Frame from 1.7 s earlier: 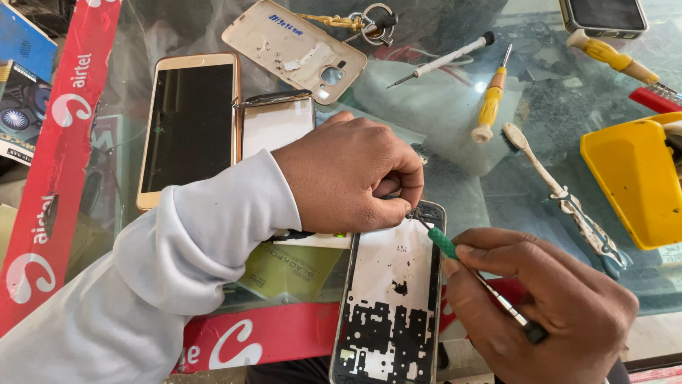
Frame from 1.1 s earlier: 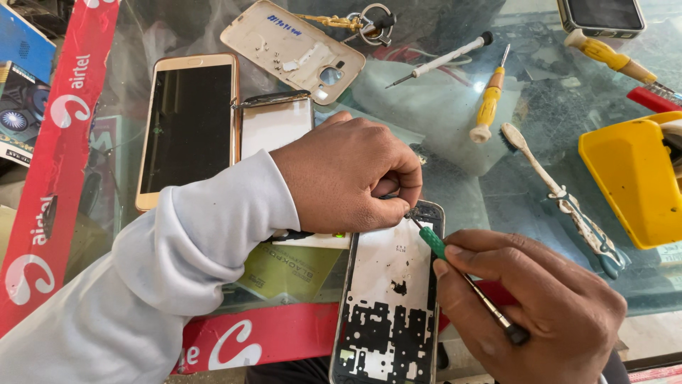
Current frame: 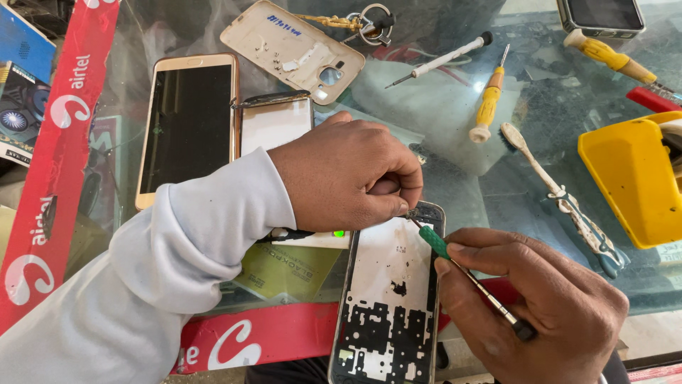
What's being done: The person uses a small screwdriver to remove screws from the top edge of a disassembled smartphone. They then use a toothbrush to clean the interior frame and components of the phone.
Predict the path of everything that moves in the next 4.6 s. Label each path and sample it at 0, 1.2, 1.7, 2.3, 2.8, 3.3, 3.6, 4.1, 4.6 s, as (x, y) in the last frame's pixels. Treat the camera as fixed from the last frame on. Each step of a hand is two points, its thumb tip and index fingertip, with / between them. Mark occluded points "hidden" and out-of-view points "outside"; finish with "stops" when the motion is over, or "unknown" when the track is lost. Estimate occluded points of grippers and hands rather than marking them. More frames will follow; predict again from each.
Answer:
right hand: (447, 265)/(458, 251) (457, 265)/(466, 254) (451, 270)/(463, 259) (443, 272)/(457, 261) (446, 274)/(461, 263) (451, 270)/(463, 262) (453, 273)/(465, 262) (459, 265)/(472, 256) (447, 272)/(462, 263)

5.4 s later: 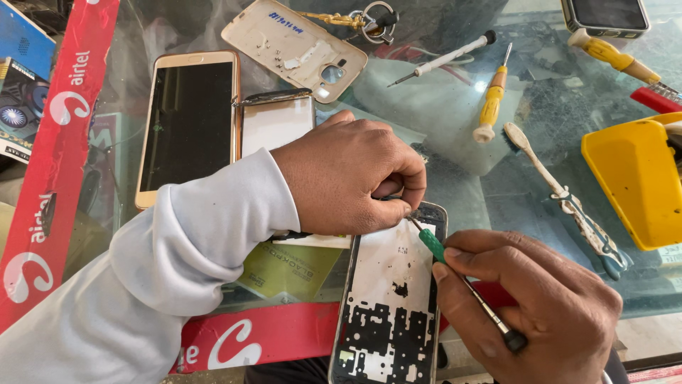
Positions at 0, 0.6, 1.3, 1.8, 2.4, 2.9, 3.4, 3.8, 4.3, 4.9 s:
green-grip precision screwdriver: (466, 282) (475, 275) (479, 276) (473, 281) (471, 281) (482, 285) (474, 287) (474, 288) (480, 294) (475, 297)

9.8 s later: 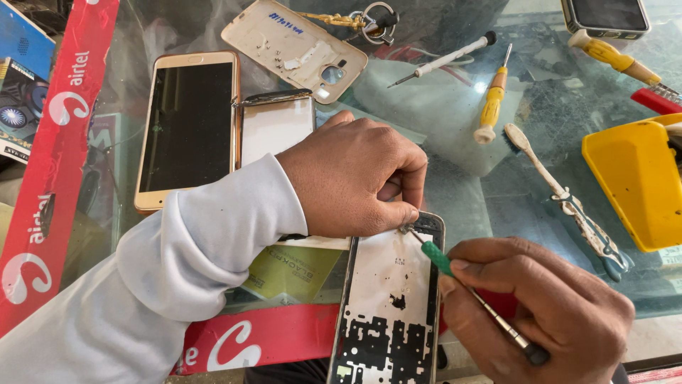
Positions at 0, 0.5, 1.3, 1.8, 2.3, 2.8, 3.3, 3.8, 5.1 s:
green-grip precision screwdriver: (476, 297) (466, 297) (476, 312) (526, 273) (522, 268) (514, 281) (485, 290) (486, 289) (480, 291)
left hand: (407, 220)/(400, 213) (408, 223)/(400, 213) (407, 219)/(402, 214) (402, 210)/(411, 206) (430, 229)/(417, 219) (421, 180)/(411, 177) (413, 215)/(418, 207) (411, 218)/(412, 213) (411, 222)/(411, 215)
right hand: (449, 278)/(463, 272) (443, 287)/(461, 279) (438, 289)/(460, 286) (528, 258)/(516, 238) (520, 255)/(516, 238) (498, 271)/(501, 251) (465, 282)/(469, 259) (466, 278)/(468, 257) (457, 278)/(463, 270)

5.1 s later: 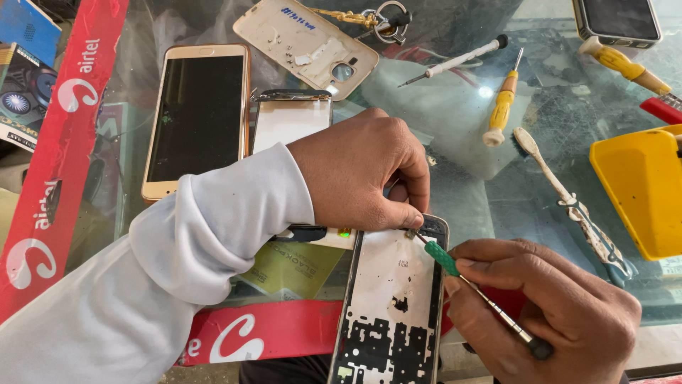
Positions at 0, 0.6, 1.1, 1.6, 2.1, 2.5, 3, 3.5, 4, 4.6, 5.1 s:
green-grip precision screwdriver: (481, 293) (476, 296) (482, 294) (473, 298) (472, 299) (472, 302) (485, 297) (483, 297) (469, 306) (470, 304) (486, 299)
right hand: (458, 280)/(464, 272) (458, 285)/(465, 280) (458, 283)/(467, 275) (453, 289)/(463, 284) (451, 290)/(461, 285) (451, 289)/(465, 290) (460, 280)/(469, 278) (458, 279)/(471, 279) (445, 297)/(462, 295) (448, 295)/(461, 290) (464, 287)/(468, 279)

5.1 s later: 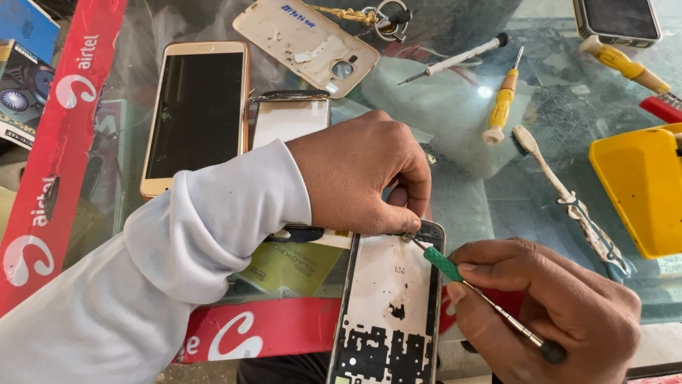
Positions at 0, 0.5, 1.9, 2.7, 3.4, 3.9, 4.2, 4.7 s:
green-grip precision screwdriver: (485, 298) (490, 296) (498, 300) (503, 297) (503, 295) (503, 297) (511, 299) (505, 297)
right hand: (463, 285)/(467, 278) (474, 288)/(475, 275) (475, 291)/(478, 281) (478, 286)/(481, 276) (481, 286)/(485, 276) stops

